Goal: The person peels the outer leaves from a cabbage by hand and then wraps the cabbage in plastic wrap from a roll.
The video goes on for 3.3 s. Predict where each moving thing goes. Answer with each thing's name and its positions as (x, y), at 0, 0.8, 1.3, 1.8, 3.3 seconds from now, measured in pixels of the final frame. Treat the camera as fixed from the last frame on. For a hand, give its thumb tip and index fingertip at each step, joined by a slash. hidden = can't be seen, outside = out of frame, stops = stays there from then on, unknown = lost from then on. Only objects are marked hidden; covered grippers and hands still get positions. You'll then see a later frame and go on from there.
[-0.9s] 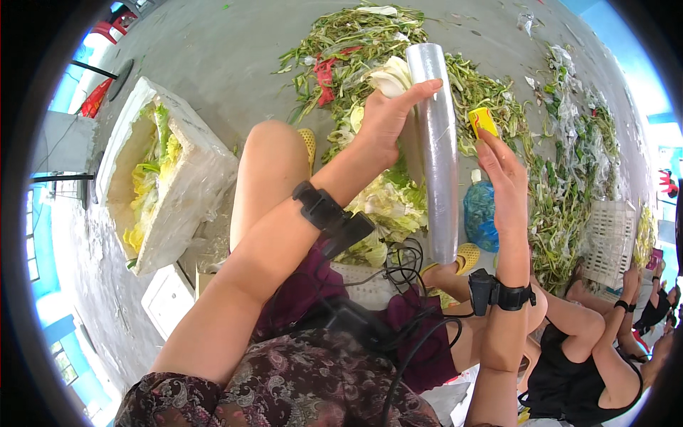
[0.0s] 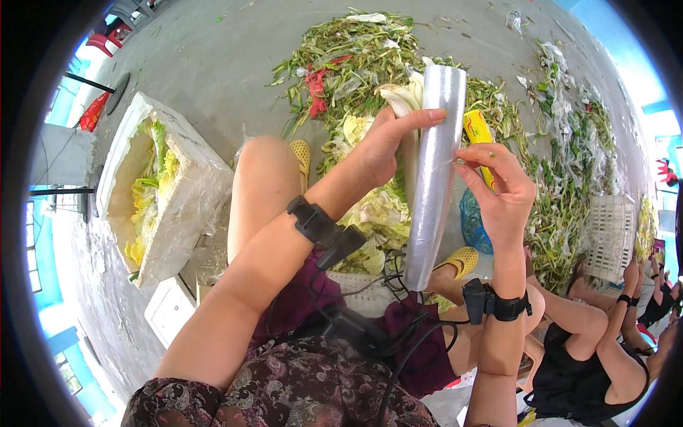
pale green napa cabbage: (409, 144) (401, 161) (398, 160) (406, 163) (408, 188)
roll of clear plastic wrap: (434, 174) (424, 192) (423, 188) (433, 185) (453, 188)
left hand: (439, 115)/(446, 115) (434, 119)/(431, 128) (430, 115)/(428, 124) (440, 121)/(431, 122) (456, 170)/(458, 141)
right hand: (461, 171)/(466, 154) (453, 166)/(459, 160) (451, 160)/(458, 157) (432, 162)/(454, 139) (461, 155)/(471, 135)

